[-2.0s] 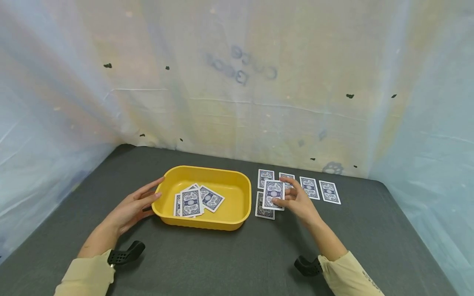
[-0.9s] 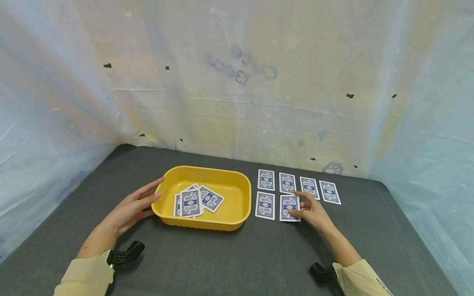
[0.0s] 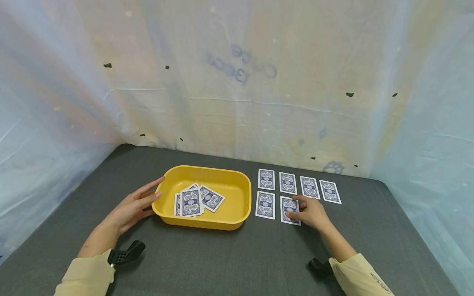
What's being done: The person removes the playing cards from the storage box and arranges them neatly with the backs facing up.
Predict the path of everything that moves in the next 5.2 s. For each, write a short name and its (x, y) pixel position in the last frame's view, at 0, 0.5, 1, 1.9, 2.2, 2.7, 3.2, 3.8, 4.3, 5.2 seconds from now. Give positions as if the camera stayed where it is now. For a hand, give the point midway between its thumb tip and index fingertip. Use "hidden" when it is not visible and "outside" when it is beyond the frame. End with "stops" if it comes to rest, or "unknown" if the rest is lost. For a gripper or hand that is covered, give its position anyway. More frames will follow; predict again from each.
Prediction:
blue-backed playing card: (211, 199) (211, 199) (211, 199) (211, 199) (211, 199) (211, 199) (210, 197) (210, 201) (215, 196) (232, 189)
right hand: (287, 208) (279, 196) (259, 184) (217, 184) (208, 188) (203, 193) (205, 200) (210, 194) (215, 190) (233, 186)

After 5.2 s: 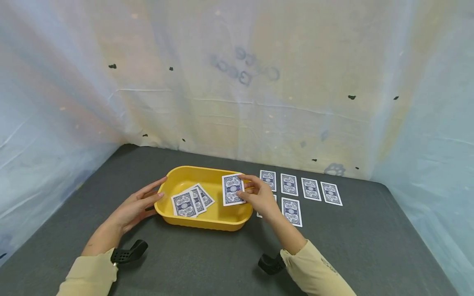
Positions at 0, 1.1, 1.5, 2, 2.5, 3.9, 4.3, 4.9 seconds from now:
blue-backed playing card: (234, 190) (272, 191) (286, 194) (302, 201) (313, 207) (317, 216) stops
right hand: (235, 186) (273, 187) (288, 192) (305, 198) (315, 204) (315, 217) (313, 213) (289, 193)

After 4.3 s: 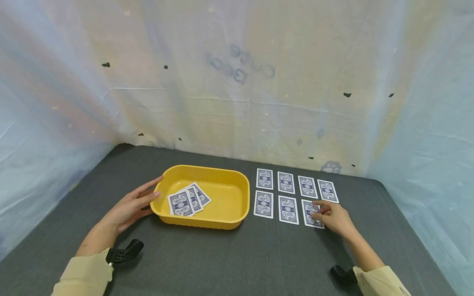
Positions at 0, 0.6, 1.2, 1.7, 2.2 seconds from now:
right hand: (310, 211) (286, 191) (260, 182) (238, 180) (218, 181)

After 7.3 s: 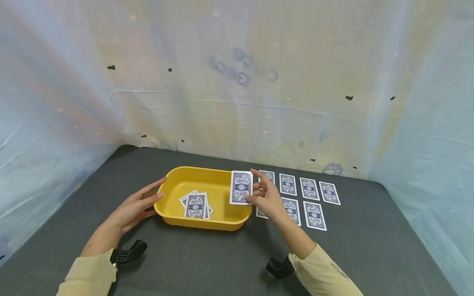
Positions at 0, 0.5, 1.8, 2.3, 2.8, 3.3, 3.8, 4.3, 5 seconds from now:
blue-backed playing card: (241, 187) (254, 190) (296, 203) (310, 207) (321, 211) (332, 215) (335, 218) stops
right hand: (245, 184) (258, 187) (300, 199) (315, 204) (326, 208) (338, 211) stops

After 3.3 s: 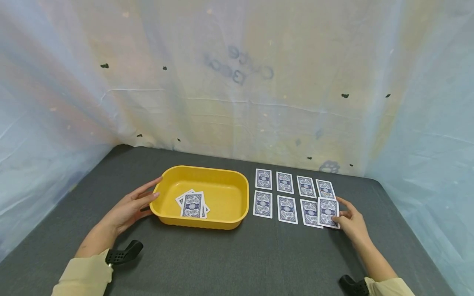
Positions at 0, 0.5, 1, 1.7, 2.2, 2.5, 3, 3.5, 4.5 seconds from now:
right hand: (334, 209) (335, 211) (335, 212) (336, 211) (310, 196) (298, 190) (269, 183) (241, 178) (205, 184)

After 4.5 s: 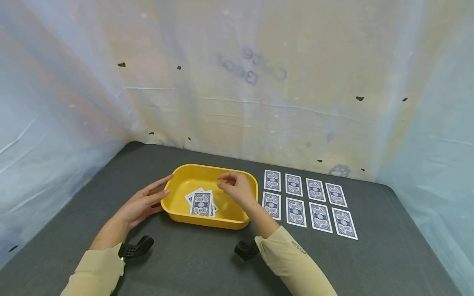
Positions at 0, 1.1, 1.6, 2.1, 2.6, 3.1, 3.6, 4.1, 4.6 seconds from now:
blue-backed playing card: (201, 204) (202, 204) (210, 203) (216, 201) (223, 196) (237, 201) (255, 214) (265, 227) (268, 238)
right hand: (214, 183) (200, 205) (212, 199) (216, 194) (223, 189) (237, 194) (255, 206) (263, 219) (266, 229)

